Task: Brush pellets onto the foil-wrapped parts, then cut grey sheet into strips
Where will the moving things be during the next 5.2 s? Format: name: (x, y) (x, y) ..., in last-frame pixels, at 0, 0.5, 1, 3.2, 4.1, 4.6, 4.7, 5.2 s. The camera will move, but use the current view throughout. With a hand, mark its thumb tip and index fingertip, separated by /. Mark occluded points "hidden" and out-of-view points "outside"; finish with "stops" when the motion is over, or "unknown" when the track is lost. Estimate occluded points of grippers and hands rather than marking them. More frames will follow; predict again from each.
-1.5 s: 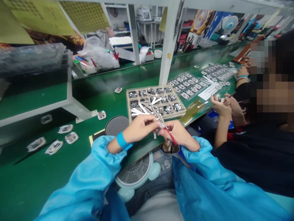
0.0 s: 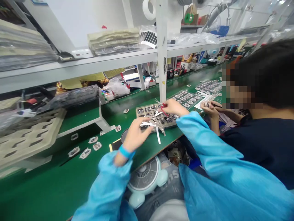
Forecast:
red-handled scissors: (162, 106) (139, 153) (141, 170) hidden hidden hidden hidden hidden
right hand: (158, 111)/(164, 112) (138, 164)/(147, 156) (135, 182)/(144, 175) (163, 99)/(165, 98) (157, 131)/(160, 134) (168, 121)/(170, 125) (160, 116)/(162, 120) (158, 113)/(157, 113)

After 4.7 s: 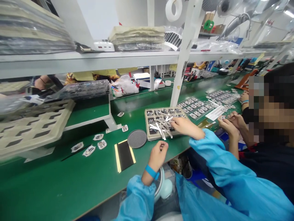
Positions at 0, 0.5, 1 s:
left hand: (166, 145)/(168, 146) (162, 146)/(161, 141) (162, 151)/(160, 144)
right hand: (173, 122)/(174, 126) (170, 118)/(169, 118) (167, 112)/(167, 112)

